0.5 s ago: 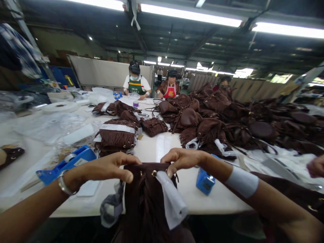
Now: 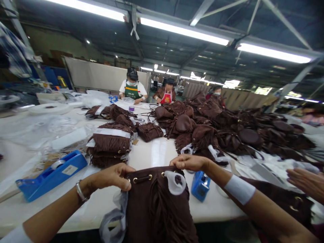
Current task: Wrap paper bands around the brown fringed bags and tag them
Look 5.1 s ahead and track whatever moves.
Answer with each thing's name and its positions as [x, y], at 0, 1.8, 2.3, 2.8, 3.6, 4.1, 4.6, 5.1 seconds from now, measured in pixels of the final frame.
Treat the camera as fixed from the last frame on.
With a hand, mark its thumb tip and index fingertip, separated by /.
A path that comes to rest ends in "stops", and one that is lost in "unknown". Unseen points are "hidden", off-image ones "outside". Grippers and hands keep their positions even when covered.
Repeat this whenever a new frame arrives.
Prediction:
brown fringed bucket bag: [158, 208] [146, 227] [162, 192] [158, 169] [160, 163] [160, 165] stops
coiled strap wrapped in white film: [112, 226] hidden hidden [136, 162] [139, 159] [139, 163] stops
right hand: [176, 165]/[173, 175] [183, 227]/[180, 214] [183, 203]/[183, 191] [169, 152]/[172, 154] [168, 169]/[165, 165] [173, 171]/[169, 164] [172, 172]/[173, 167] [175, 175]/[173, 173]

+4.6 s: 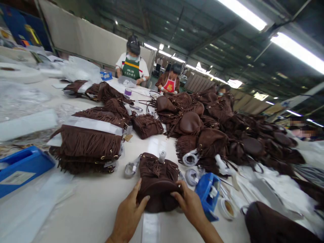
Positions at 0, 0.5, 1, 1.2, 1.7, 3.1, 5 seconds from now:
brown fringed bucket bag: [158, 182] [160, 183] [160, 182] [157, 181] [158, 178] [148, 184] [157, 177]
left hand: [146, 194]/[140, 177] [148, 187]/[152, 179] [142, 193]/[150, 186] [142, 192]/[149, 186] [140, 191]/[144, 188] [133, 189]/[132, 191] outside
right hand: [175, 193]/[176, 184] [178, 196]/[175, 192] [175, 196]/[170, 179] [173, 195]/[162, 184] [165, 210]/[156, 196] unknown

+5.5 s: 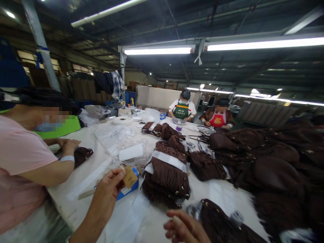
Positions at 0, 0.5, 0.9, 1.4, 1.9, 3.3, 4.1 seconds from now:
brown paper hang tag with string: [130, 178] outside outside outside outside outside [229, 188]
left hand: [125, 173]/[123, 174] outside outside outside outside [221, 238]/[218, 235] [216, 181]/[217, 187]

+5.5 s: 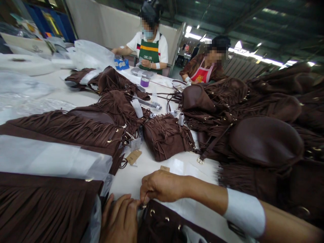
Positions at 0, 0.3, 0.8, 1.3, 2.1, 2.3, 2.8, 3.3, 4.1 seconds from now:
brown paper hang tag with string: [165, 169] [164, 170] [164, 172] [164, 172] hidden hidden hidden [146, 190] [152, 189]
left hand: [130, 216]/[139, 205] [132, 214]/[138, 205] [130, 211]/[137, 205] [145, 205]/[145, 214] [128, 200]/[133, 206] [145, 199]/[138, 191] [139, 197]/[136, 196] [140, 207]/[147, 195] [151, 204]/[136, 183]
right hand: [148, 200]/[144, 205] [150, 200]/[142, 203] [148, 201]/[134, 191] [149, 200]/[136, 192] [144, 202]/[140, 201] [140, 198]/[141, 196] [143, 190]/[142, 192] [151, 187]/[137, 184] [161, 191]/[156, 188]

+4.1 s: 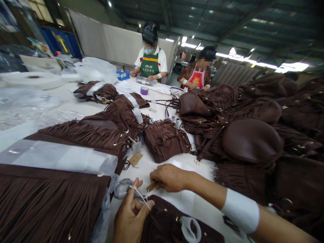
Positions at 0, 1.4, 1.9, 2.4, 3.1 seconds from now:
brown fringed bucket bag: [177, 223] [179, 239] [179, 230] stops
coiled strap wrapped in white film: [122, 188] [122, 188] [122, 188] [133, 189] [150, 188]
right hand: [160, 187]/[155, 185] [158, 222]/[148, 197] [135, 198]/[135, 185] [141, 186]/[136, 177] [152, 191]/[145, 185]

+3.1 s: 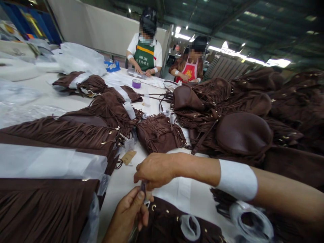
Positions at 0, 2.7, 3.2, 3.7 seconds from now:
brown fringed bucket bag: [180, 224] [193, 229] outside outside
right hand: [147, 190]/[139, 184] [158, 214]/[156, 210] [210, 210]/[212, 212] outside

